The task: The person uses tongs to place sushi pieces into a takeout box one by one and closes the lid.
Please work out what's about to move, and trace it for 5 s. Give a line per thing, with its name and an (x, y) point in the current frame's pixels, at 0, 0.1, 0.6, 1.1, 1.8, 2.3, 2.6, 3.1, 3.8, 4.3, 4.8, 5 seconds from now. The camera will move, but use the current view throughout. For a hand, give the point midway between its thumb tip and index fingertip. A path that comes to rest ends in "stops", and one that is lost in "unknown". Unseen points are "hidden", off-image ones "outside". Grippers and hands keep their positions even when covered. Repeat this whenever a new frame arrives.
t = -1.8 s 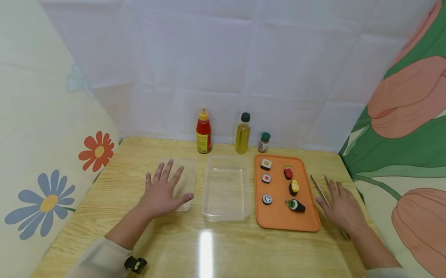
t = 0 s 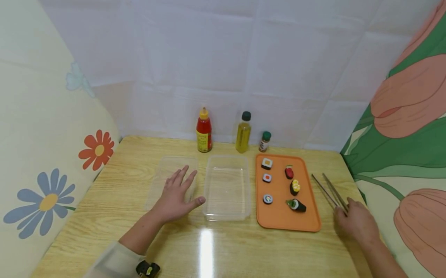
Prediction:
metal tongs: (337, 200) (338, 199) (336, 192) (326, 184) (306, 194) (297, 204) (297, 210) (297, 214) (296, 211) (294, 201) (292, 194) (290, 191)
round sushi roll with green center: (268, 198) (268, 198) (268, 198) (268, 198) (268, 198) (268, 198) (268, 198) (268, 198) (268, 196) (265, 186) (261, 179) (259, 177)
right hand: (327, 201) (327, 200) (327, 197) (316, 195) (299, 202) (292, 212) (291, 217) (291, 220) (291, 218) (291, 209) (287, 200) (285, 197)

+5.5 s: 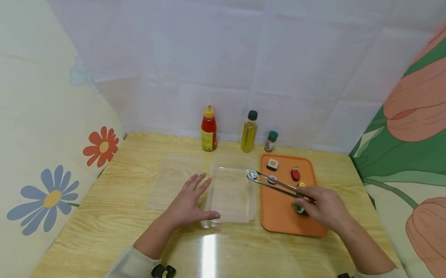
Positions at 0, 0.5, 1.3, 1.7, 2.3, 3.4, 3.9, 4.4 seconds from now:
metal tongs: (284, 188) (273, 183) (259, 176) (253, 174) (249, 171) (247, 169) (250, 169) (254, 171)
round sushi roll with green center: (252, 175) (242, 172) (230, 168) (225, 167) stops
right hand: (279, 196) (268, 190) (252, 181) (247, 178) (243, 174) (241, 172) (245, 173) (250, 174)

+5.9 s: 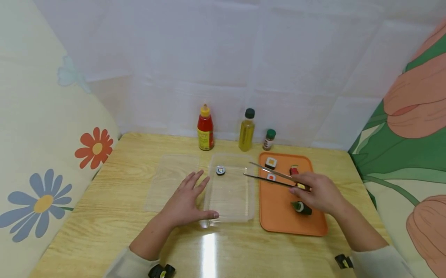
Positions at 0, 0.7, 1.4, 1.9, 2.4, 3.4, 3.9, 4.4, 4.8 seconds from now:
metal tongs: (277, 178) (291, 182) (298, 186) (298, 188) (297, 187) (298, 188) (297, 186) (295, 184) (293, 180)
sushi roll with red center: (271, 178) (271, 178) (271, 178) (271, 178) (271, 178) (271, 178) (269, 177) (264, 174) (261, 171)
right hand: (275, 184) (286, 188) (295, 192) (295, 193) (294, 193) (295, 193) (296, 193) (292, 191) (290, 186)

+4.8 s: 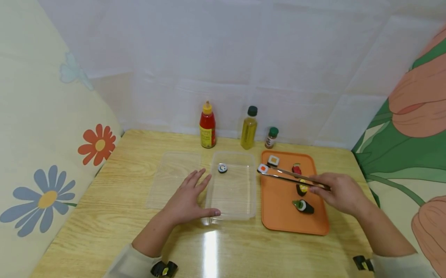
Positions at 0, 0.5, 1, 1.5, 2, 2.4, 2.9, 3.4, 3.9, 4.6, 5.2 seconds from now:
metal tongs: (295, 178) (286, 177) (275, 177) (263, 178) (255, 179) (250, 178) (248, 177) (251, 178) (255, 179) (270, 181) (281, 177)
sushi roll with red center: (263, 169) (252, 170) (241, 171) (231, 174) (224, 177) (220, 180) stops
right hand: (293, 185) (283, 183) (272, 182) (260, 182) (251, 181) (245, 179) (242, 179) (244, 179) (251, 180) (267, 185) (279, 184)

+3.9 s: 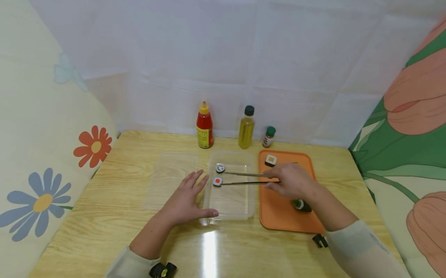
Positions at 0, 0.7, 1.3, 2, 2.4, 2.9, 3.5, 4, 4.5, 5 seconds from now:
metal tongs: (252, 179) (268, 180) (278, 176) (289, 174) (293, 171) (295, 169) (294, 169) (294, 170) (294, 173) (294, 175)
right hand: (249, 180) (265, 185) (276, 183) (285, 181) (289, 179) (291, 176) (290, 176) (291, 176) (292, 178) (292, 180)

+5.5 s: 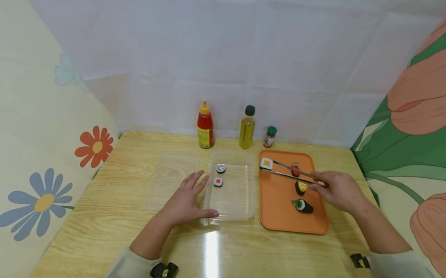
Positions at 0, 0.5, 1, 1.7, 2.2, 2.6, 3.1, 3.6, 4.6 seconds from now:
metal tongs: (295, 175) (292, 174) (282, 177) (268, 186) (259, 190) (253, 191) stops
square sushi roll with yellow center: (266, 164) (260, 165) (249, 168) (233, 181) (226, 188) (221, 192) (218, 196) stops
right hand: (294, 181) (290, 181) (280, 184) (265, 189) (257, 191) (251, 192) (245, 190) (243, 190) (248, 191)

